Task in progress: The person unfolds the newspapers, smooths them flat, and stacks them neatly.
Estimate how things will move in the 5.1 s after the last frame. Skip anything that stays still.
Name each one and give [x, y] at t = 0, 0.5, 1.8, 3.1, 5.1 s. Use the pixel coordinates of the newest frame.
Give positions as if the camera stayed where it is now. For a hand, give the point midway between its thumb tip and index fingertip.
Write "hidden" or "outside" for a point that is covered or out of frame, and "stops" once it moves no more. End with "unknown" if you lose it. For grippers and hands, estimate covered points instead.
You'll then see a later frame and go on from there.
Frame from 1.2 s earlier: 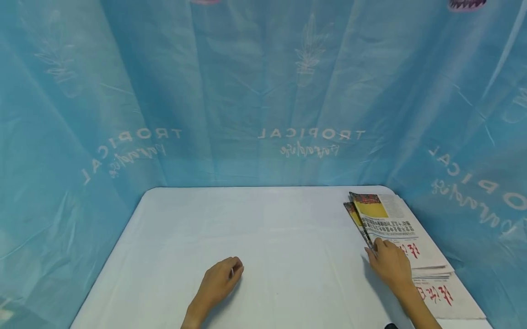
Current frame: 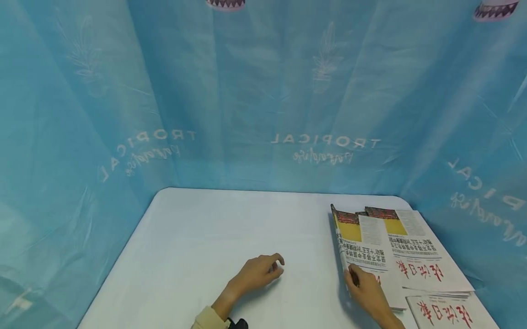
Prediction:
Chinese newspaper with red masthead: [366, 256] [308, 261] [280, 264] [288, 259] [276, 269]
left hand: [284, 269] [275, 246] [250, 253] [262, 224] [244, 239]
right hand: [346, 276] [290, 290] [300, 271] [306, 265] [303, 260]

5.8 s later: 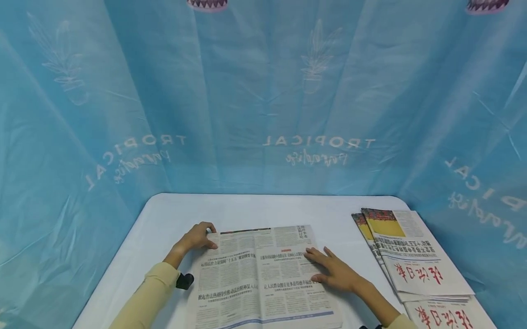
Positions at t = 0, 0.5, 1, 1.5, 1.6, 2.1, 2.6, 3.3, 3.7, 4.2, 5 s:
Chinese newspaper with red masthead: [260, 279] [266, 276] [267, 276] [267, 275] [267, 274] [269, 271] [272, 272] [269, 267] [268, 263] [269, 258] [267, 251]
right hand: [309, 267] [322, 262] [324, 255] [324, 255] [325, 255] [320, 256] [321, 262] [328, 254] [332, 243] [325, 241] [325, 248]

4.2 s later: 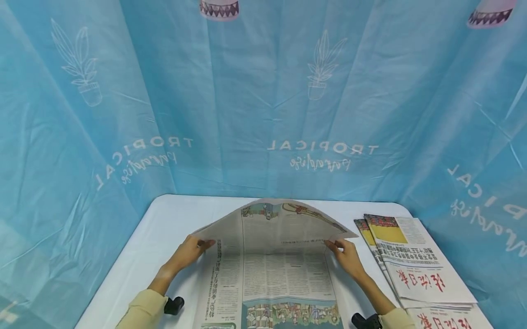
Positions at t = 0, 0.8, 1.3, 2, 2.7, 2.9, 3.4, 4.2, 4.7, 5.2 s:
left hand: [218, 237] [218, 245] [216, 246] [214, 247] [248, 248] [266, 248] [303, 249] [322, 248] [318, 249] [306, 244]
right hand: [327, 245] [327, 253] [327, 255] [331, 265] [330, 270] [330, 271] [335, 274] [332, 274] [330, 266] [331, 268]

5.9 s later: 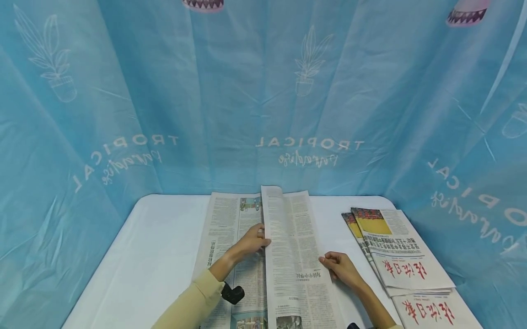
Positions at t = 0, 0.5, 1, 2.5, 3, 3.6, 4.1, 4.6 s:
Chinese newspaper with red masthead: [267, 256] [262, 258] [264, 259] [246, 261] [235, 261] [231, 261] [235, 261] [238, 262]
left hand: [271, 236] [246, 232] [218, 241] unknown
right hand: [321, 262] [321, 263] [326, 262] [342, 263] [348, 263] [353, 261] [360, 262] [365, 263]

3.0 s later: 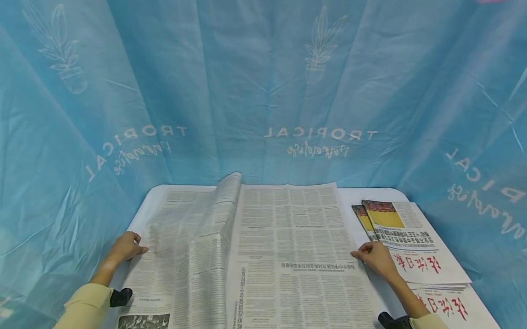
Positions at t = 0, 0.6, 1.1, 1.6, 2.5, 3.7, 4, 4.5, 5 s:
Chinese newspaper with red masthead: [408, 240] [408, 240] [408, 240] [408, 240] [408, 240] [411, 240] [412, 240] [408, 244] [396, 250]
right hand: [357, 256] [362, 255] [369, 256] [375, 257] [376, 259] [403, 263] [404, 266] [401, 263] [388, 265]

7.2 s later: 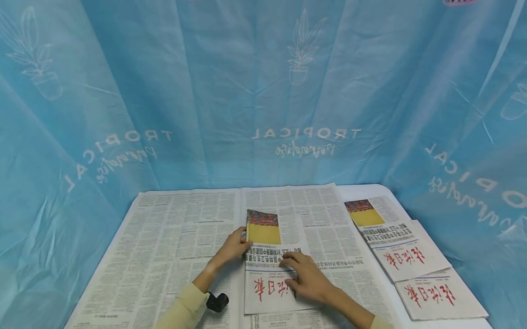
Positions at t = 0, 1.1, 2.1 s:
left hand: [251, 235] [246, 221] [252, 226]
right hand: [283, 274] [297, 268] [297, 268]

